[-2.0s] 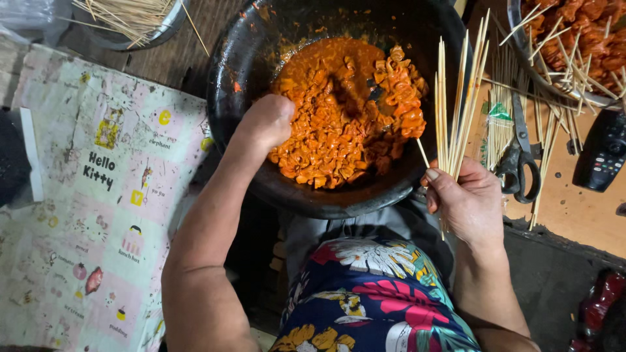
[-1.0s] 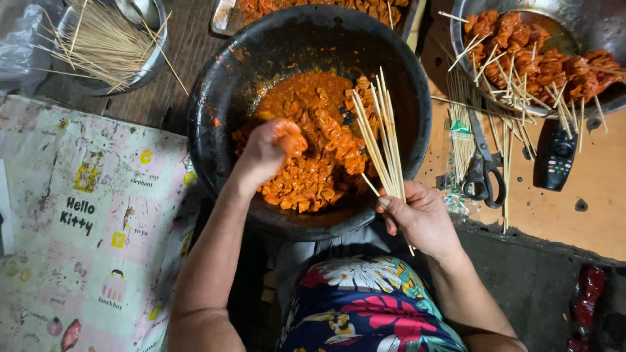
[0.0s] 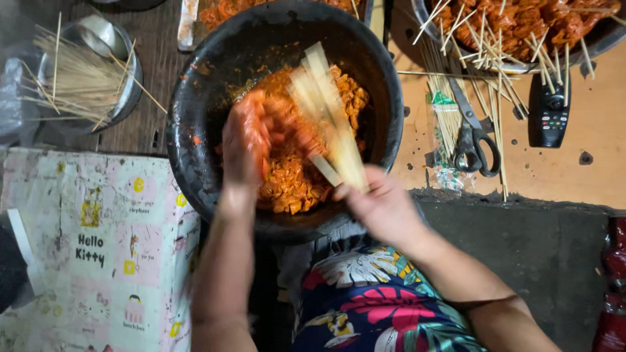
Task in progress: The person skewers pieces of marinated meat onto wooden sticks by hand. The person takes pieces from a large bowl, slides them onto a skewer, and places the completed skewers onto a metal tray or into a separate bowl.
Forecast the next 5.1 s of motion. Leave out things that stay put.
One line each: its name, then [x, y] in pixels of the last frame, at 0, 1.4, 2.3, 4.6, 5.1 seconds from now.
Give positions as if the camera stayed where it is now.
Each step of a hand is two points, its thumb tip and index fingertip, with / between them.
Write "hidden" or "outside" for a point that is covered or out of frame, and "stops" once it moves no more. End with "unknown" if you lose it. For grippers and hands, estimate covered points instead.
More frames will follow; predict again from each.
bundle of wooden skewers: [333, 122] [348, 137] [319, 135] [496, 145] [343, 197]
wooden skewer full of marinated meat: [298, 139] [290, 153] [258, 148] hidden hidden
left hand: [242, 112]/[260, 101] [234, 114]/[234, 111] [194, 141]/[200, 115] [262, 148]/[256, 141] [259, 150]/[254, 140]
right hand: [347, 189]/[341, 191] [353, 192]/[347, 188] [323, 189]/[317, 186] [495, 149]/[498, 130] [351, 240]/[343, 238]

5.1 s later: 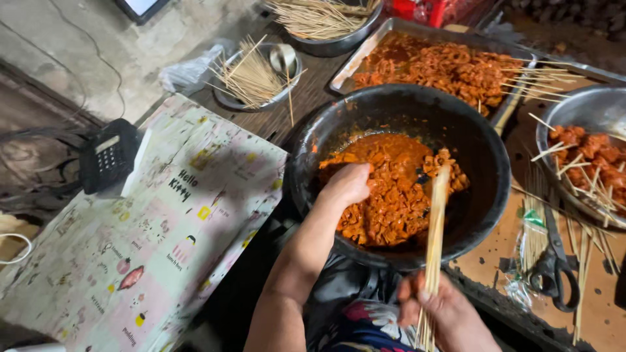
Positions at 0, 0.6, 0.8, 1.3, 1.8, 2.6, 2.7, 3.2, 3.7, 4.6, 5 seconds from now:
bundle of wooden skewers: [433, 249] [404, 272] [417, 260] [541, 215] [559, 216] [563, 243] [545, 243] [480, 227] [469, 220] [449, 216] [456, 212]
wooden skewer with a few meat pieces: hidden hidden hidden hidden hidden hidden hidden hidden [428, 215] [413, 221] [420, 212]
small chunk of marinated meat: hidden hidden hidden hidden hidden hidden hidden [406, 168] [393, 160] [389, 171] [410, 184]
left hand: [367, 187]/[367, 179] [364, 190]/[365, 181] [367, 192]/[365, 183] [365, 193]/[364, 185] [366, 198]/[365, 189] [391, 176]/[393, 175] [397, 181]/[396, 184] [412, 169]/[415, 165] [387, 149]/[389, 140] [391, 169]/[395, 160] [406, 185]/[419, 180]
right hand: [425, 289]/[415, 286] [410, 329]/[399, 327] [415, 309]/[404, 311] [487, 311]/[467, 312] [503, 299]/[477, 302] [522, 294]/[506, 279] [515, 292]/[500, 281] [471, 275]/[463, 281] [456, 264]/[452, 266] [440, 265]/[439, 264] [438, 258]/[437, 258]

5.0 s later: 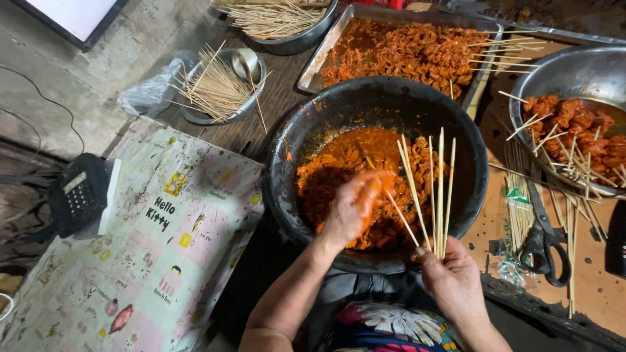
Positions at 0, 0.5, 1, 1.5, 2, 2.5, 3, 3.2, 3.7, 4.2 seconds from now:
bundle of wooden skewers: [434, 200] [475, 198] [461, 202] [462, 200] [444, 200] [439, 200] [448, 182] [448, 187] [435, 192] [431, 200]
wooden skewer with a few meat pieces: [397, 207] [433, 197] [423, 202] [422, 202] [406, 203] [403, 206] [407, 189] [407, 193] [399, 199] [398, 212]
small chunk of marinated meat: [381, 182] [436, 202] [426, 207] [426, 206] [409, 208] [406, 208] [411, 194] [409, 199] [400, 204] [397, 212]
left hand: [376, 184]/[391, 175] [353, 167]/[359, 159] [343, 170]/[340, 169] [380, 161]/[384, 153] [373, 147]/[382, 149] [372, 158]/[380, 163] [356, 166]/[361, 162] [355, 171]/[360, 164] [395, 187]/[403, 183] [372, 166]/[374, 157]
right hand: [422, 251]/[421, 251] [457, 248]/[452, 249] [450, 252]/[446, 253] [446, 254]/[443, 256] [435, 250]/[432, 252] [431, 250]/[430, 247] [435, 239]/[434, 243] [435, 242]/[433, 242] [427, 245]/[425, 243] [427, 250]/[425, 247]

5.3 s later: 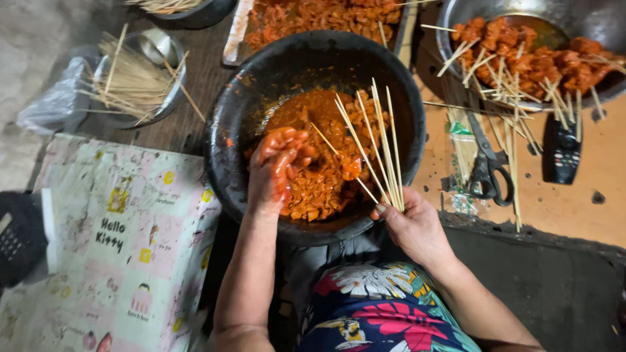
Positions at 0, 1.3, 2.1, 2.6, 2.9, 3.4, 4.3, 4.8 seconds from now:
bundle of wooden skewers: [379, 152] [451, 147] [443, 156] [399, 164] [392, 167] [385, 165] [464, 150] [463, 150]
wooden skewer with a few meat pieces: [347, 166] [411, 157] [404, 165] [365, 178] [359, 181] [357, 184] [413, 154] [415, 153]
small chunk of marinated meat: [350, 169] [414, 162] [407, 169] [370, 183] [365, 185] [360, 186] [418, 165] [420, 163]
ring-shaped piece of marinated meat: hidden hidden hidden [318, 137] [315, 136] [324, 151] [410, 151] [412, 149]
left hand: [292, 144]/[292, 132] [299, 141]/[305, 134] [326, 175]/[327, 170] [311, 133]/[315, 125] [306, 135]/[309, 123] [319, 143]/[322, 137] [341, 186]/[345, 178] [301, 175]/[306, 172]
right hand: [382, 206]/[382, 205] [440, 202]/[437, 201] [432, 205]/[429, 209] [402, 219]/[398, 220] [399, 221]/[394, 219] [392, 220]/[389, 216] [443, 207]/[443, 202] [443, 204]/[444, 202]

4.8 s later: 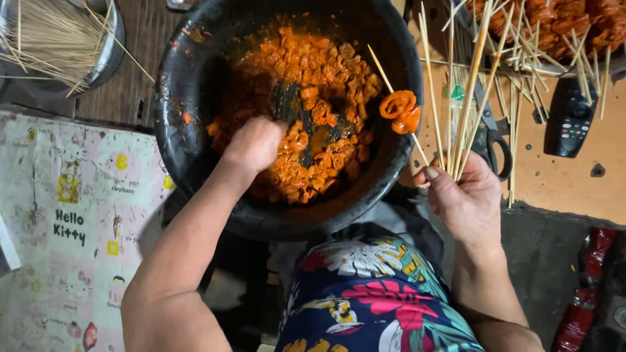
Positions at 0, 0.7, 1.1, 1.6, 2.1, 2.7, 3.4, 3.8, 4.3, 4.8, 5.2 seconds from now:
bundle of wooden skewers: [458, 103] [458, 99] [402, 115] [369, 132] [366, 132] [355, 134] [339, 129] [359, 115] [355, 126] [344, 126] [343, 136]
wooden skewer with a few meat pieces: [400, 110] [402, 106] [362, 131] [331, 151] [327, 147] [317, 153] [302, 154] [316, 136] [314, 148] [309, 155] [311, 164]
small chunk of marinated meat: [406, 121] [406, 117] [369, 140] [339, 158] [335, 155] [324, 160] [307, 156] [322, 141] [321, 153] [314, 160] [317, 168]
ring-shaped piece of marinated meat: [397, 105] [399, 101] [358, 127] [326, 147] [323, 145] [311, 147] [295, 143] [309, 127] [308, 142] [301, 148] [303, 159]
folded piece of marinated meat: hidden hidden [300, 98] [278, 97] [280, 92] [272, 101] [266, 117] [271, 106] [263, 98] [257, 118] [258, 128]
left hand: [271, 137]/[277, 133] [331, 101]/[326, 103] [292, 92]/[297, 80] [268, 95]/[259, 77] [269, 95]/[262, 84] [260, 106]/[251, 97] [253, 117]/[245, 103] [262, 118]/[284, 99] [239, 102]/[250, 88] [245, 123]/[248, 107] [233, 118]/[244, 112]
right hand: [432, 168]/[433, 167] [428, 165]/[428, 166] [400, 180]/[397, 183] [377, 192]/[375, 195] [371, 193]/[368, 196] [355, 199]/[354, 194] [343, 194]/[341, 191] [353, 184]/[353, 188] [353, 191]/[351, 186] [353, 195]/[351, 199] [357, 197]/[354, 196]

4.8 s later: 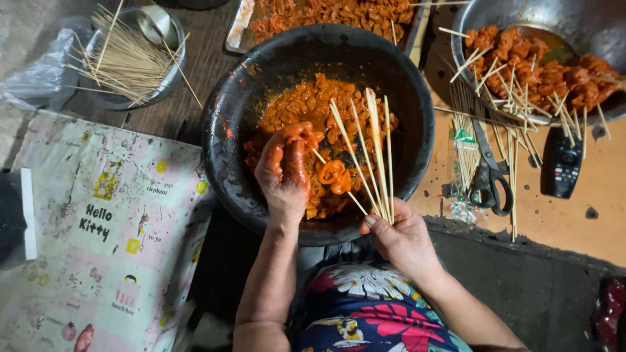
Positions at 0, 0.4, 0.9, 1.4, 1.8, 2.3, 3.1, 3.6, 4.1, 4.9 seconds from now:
bundle of wooden skewers: [372, 158] [370, 167] [365, 170] [369, 166] [364, 165] [398, 149] [483, 142] [449, 146] [406, 158] [399, 164]
wooden skewer with a few meat pieces: [337, 180] [338, 188] [339, 186] [342, 188] [338, 191] [361, 166] [436, 141] [410, 150] [370, 169] [367, 173]
small chunk of marinated meat: [341, 185] [343, 192] [344, 190] [346, 191] [340, 192] [368, 172] [442, 156] [415, 166] [380, 181] [374, 185]
ring-shaped piece of marinated meat: [332, 173] [332, 182] [332, 181] [334, 182] [345, 172] [358, 160] [438, 144] [412, 153] [372, 170] [369, 173]
folded piece of marinated meat: [305, 140] [301, 149] [300, 146] [307, 157] [319, 174] [354, 151] [432, 130] [409, 142] [367, 161] [363, 165]
piece of marinated meat: hidden hidden hidden hidden hidden hidden hidden [346, 136] [336, 134] [333, 135]
left hand: [295, 142]/[299, 130] [283, 138]/[293, 135] [285, 138]/[289, 128] [295, 147]/[304, 140] [316, 163]/[322, 159] [296, 132]/[296, 115] [322, 134]/[336, 117] [338, 130]/[344, 123] [325, 124]/[329, 117] [323, 127]/[322, 121]
right hand: [373, 220]/[371, 223] [377, 223]/[375, 221] [377, 226]/[374, 222] [382, 224]/[379, 222] [378, 222]/[375, 220] [401, 209]/[399, 208] [460, 196]/[453, 193] [441, 205]/[432, 211] [409, 214]/[405, 223] [403, 217]/[399, 227]

